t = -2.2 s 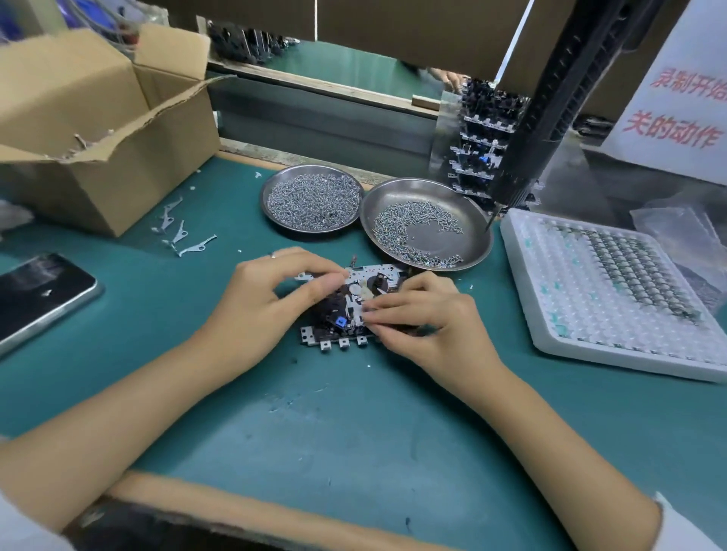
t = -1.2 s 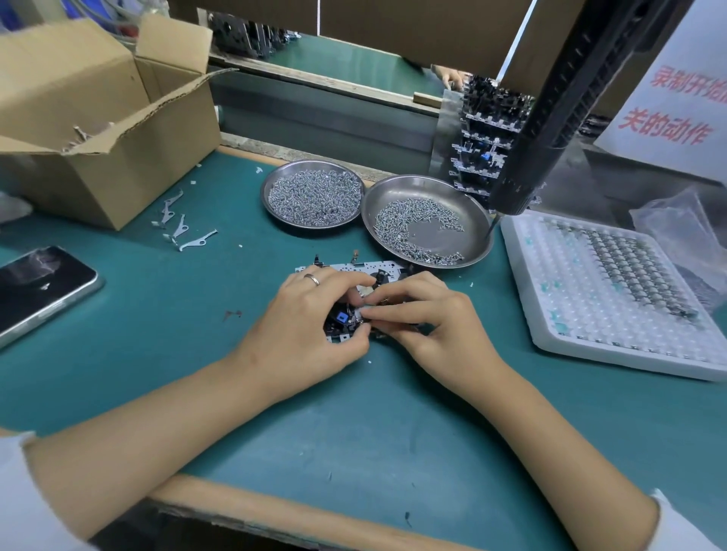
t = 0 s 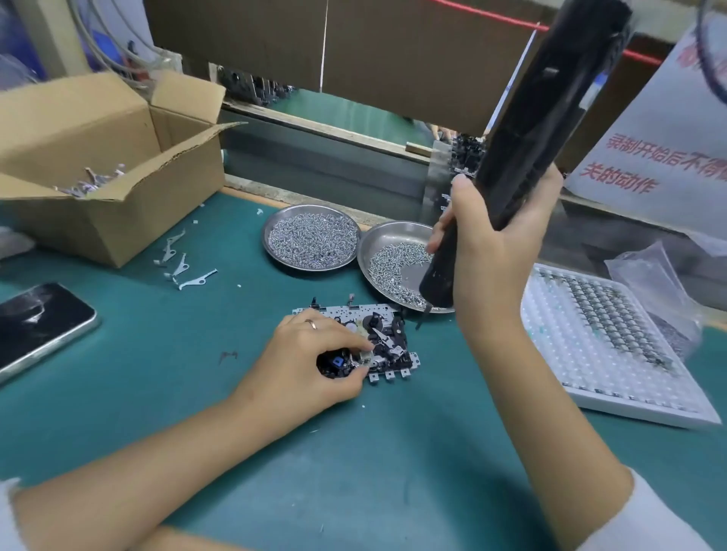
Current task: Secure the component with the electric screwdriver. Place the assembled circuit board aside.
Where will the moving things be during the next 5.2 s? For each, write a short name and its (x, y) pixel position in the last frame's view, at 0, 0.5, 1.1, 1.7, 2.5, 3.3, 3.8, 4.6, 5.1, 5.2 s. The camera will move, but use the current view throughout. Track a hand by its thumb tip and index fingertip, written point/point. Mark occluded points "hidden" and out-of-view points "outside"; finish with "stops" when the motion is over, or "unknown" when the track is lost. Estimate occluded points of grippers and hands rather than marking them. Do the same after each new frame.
black and silver circuit board mechanism: (359, 343) (347, 348) (346, 349) (351, 349) (366, 348) (474, 470) outside outside stops
black electric screwdriver: (525, 142) (480, 190) (477, 192) (483, 195) (598, 127) stops
left hand: (365, 369)/(375, 349) (366, 370)/(367, 352) (365, 369)/(366, 351) (366, 369)/(373, 349) (364, 361)/(369, 335) (371, 356)/(374, 341) (493, 432)/(492, 409) (401, 305)/(411, 304) (477, 218)/(469, 187) (481, 225)/(468, 197)
right hand: (461, 173)/(505, 149) (398, 224)/(436, 217) (395, 229)/(433, 221) (409, 226)/(442, 216) (435, 320)/(424, 311) (397, 507)/(419, 469) (716, 525)/outside (424, 334)/(413, 312) (432, 295)/(421, 274) (437, 296)/(425, 272)

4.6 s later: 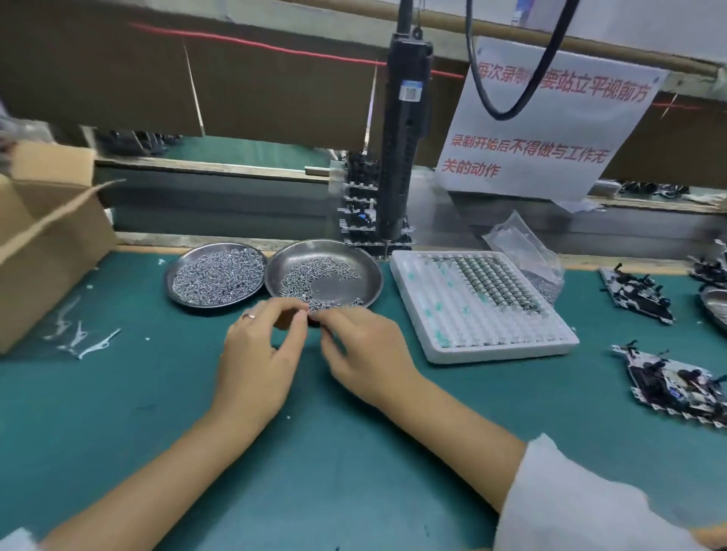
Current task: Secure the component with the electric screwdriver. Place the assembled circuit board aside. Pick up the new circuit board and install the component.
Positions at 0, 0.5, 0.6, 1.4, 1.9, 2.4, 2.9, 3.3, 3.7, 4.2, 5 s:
black and silver circuit board mechanism: (361, 217) (368, 213) (371, 215) (280, 296) (259, 372) (255, 364) (277, 356) (262, 360) stops
small silver metal lever: (99, 344) (99, 344) (99, 344) (99, 344) (99, 344) (109, 338) (277, 336) (273, 352) (266, 363) (266, 371) (269, 374)
left hand: (301, 314)/(309, 311) (363, 223)/(351, 197) (370, 228)/(356, 206) (254, 331)/(235, 318) (209, 368)/(187, 350) (73, 341)/(76, 317) (250, 335)/(263, 316) (273, 350)/(266, 353) (264, 363)/(264, 364) (267, 366)/(270, 369) (266, 373)/(258, 378)
right hand: (329, 333)/(316, 318) (333, 298)/(320, 283) (337, 298)/(322, 280) (346, 288)/(333, 270) (265, 404)/(259, 354) (267, 394)/(262, 352) (284, 333)/(275, 325) (280, 342)/(273, 332) (276, 356)/(269, 346) (280, 361)/(268, 354) (279, 369)/(283, 372)

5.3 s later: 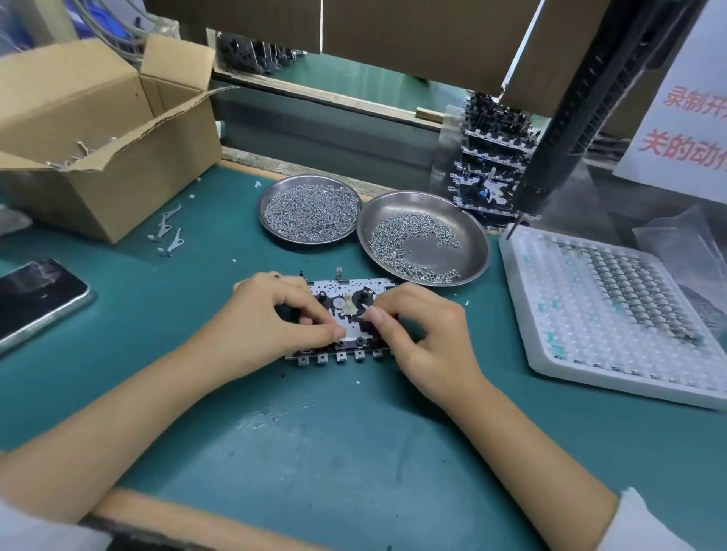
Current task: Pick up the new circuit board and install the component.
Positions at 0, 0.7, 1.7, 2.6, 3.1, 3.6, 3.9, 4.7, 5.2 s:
left hand: (353, 335)/(345, 334) (307, 223)/(294, 202) (307, 215)/(314, 207) (395, 278)/(407, 231) (397, 274)/(403, 220) (398, 271)/(410, 221) (391, 271)/(410, 227) (406, 283)/(416, 255) (381, 245)/(388, 233)
right hand: (373, 306)/(371, 319) (378, 298)/(378, 314) (377, 298)/(374, 315) (398, 276)/(392, 268) (402, 275)/(395, 255) (401, 274)/(395, 265) (403, 272)/(404, 272) (407, 271)/(401, 274) (413, 265)/(401, 272)

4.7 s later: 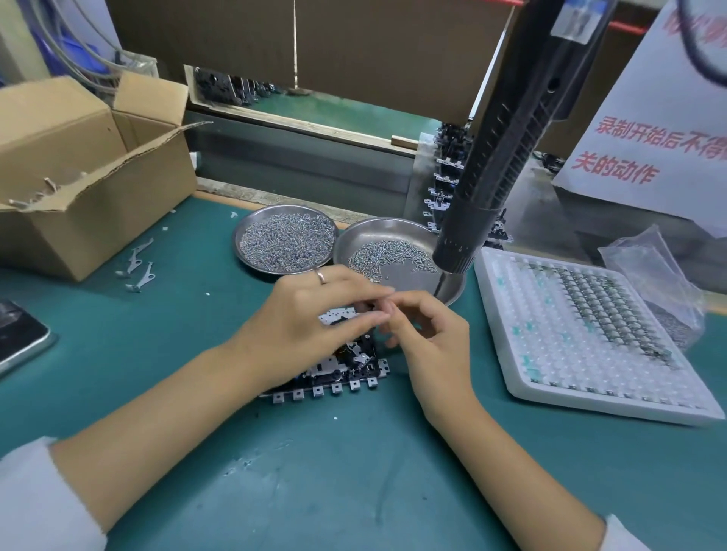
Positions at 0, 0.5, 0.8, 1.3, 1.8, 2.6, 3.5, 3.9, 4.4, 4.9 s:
small green and silver component: hidden hidden hidden hidden hidden hidden hidden hidden (588, 318) (411, 306)
left hand: (380, 314)/(389, 285) (354, 277)/(360, 265) (315, 272)/(318, 259) (329, 284)/(328, 271) (355, 311)/(359, 296) (354, 304)/(354, 292) (325, 272)/(331, 260) (324, 272)/(326, 263) (330, 279)/(335, 265) (344, 296)/(347, 277)
right hand: (380, 301)/(375, 304) (387, 294)/(376, 302) (382, 291)/(382, 283) (394, 285)/(385, 279) (360, 304)/(366, 288) (357, 304)/(357, 294) (614, 314)/(581, 299) (612, 318)/(573, 305) (618, 320)/(585, 311) (412, 313)/(419, 305)

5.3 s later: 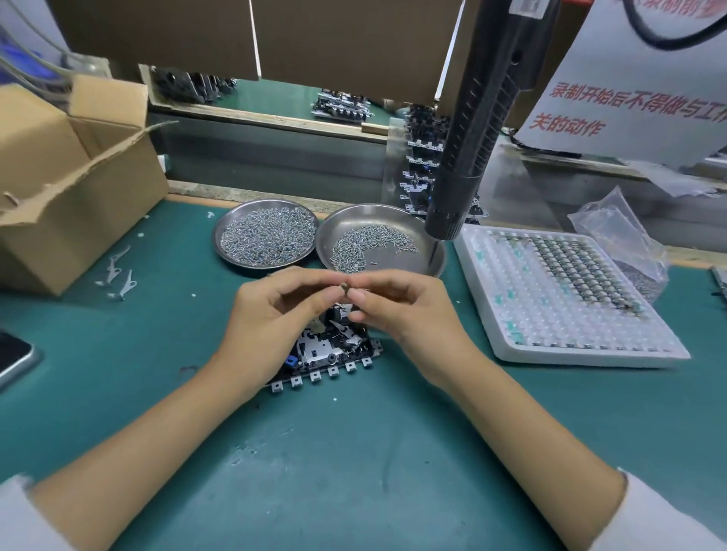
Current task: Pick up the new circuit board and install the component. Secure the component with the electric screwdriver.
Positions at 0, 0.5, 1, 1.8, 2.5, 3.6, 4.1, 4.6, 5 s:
black and silver circuit board mechanism: (321, 344) (321, 344) (321, 344) (308, 342) (310, 341) (316, 337) (307, 339) stops
black electric screwdriver: (485, 102) (485, 102) (485, 102) (485, 102) (485, 102) (445, 95) (371, 158) (381, 162) (377, 167)
small green and silver component: (345, 290) (348, 287) (350, 289) (294, 305) (312, 350) (322, 350) (320, 353) stops
left hand: (339, 292)/(351, 273) (342, 293)/(352, 278) (347, 295)/(352, 284) (291, 310)/(301, 305) (317, 363)/(322, 323) (323, 367)/(327, 343) (322, 363)/(321, 346) stops
right hand: (350, 298)/(344, 282) (351, 298)/(348, 278) (350, 296)/(349, 274) (319, 361)/(311, 352) (324, 360)/(315, 349) (386, 126)/(422, 112) (308, 196)/(341, 196) (312, 200)/(346, 201) (312, 207)/(343, 207)

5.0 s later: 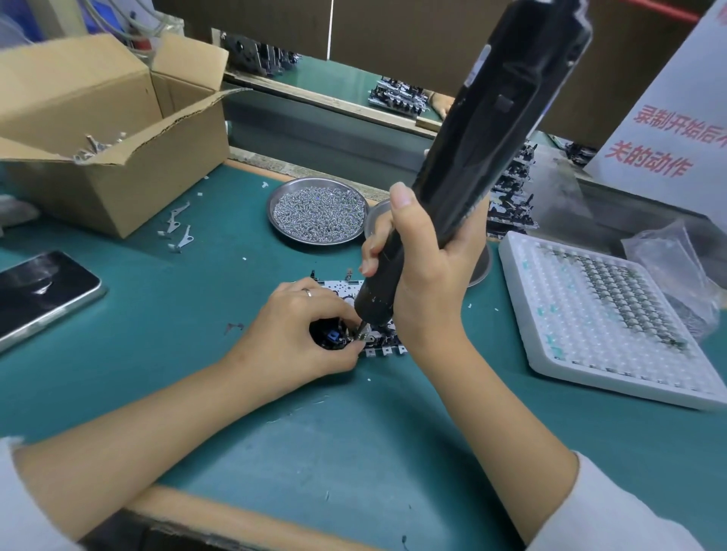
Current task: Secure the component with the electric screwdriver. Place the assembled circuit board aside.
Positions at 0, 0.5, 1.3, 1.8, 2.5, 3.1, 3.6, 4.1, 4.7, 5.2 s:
black and silver circuit board mechanism: (350, 319) (356, 319) (364, 317) (370, 317) (369, 318) (374, 317) (529, 455) outside outside outside
black electric screwdriver: (474, 157) (515, 149) (593, 154) stops
left hand: (363, 345)/(361, 328) (364, 344)/(369, 323) (367, 341)/(369, 318) (362, 342)/(352, 336) (358, 340)/(321, 335) (342, 283)/(346, 282) (388, 353)/(386, 328) (428, 371)/(428, 345) (387, 307)/(385, 291) (475, 209)/(466, 194)
right hand: (396, 188)/(422, 193) (425, 176)/(450, 178) (421, 288)/(416, 281) (383, 311)/(382, 316) (381, 309)/(382, 317) (311, 352)/(316, 317) (470, 483)/(472, 448) outside (423, 303)/(414, 280) (436, 288)/(433, 249)

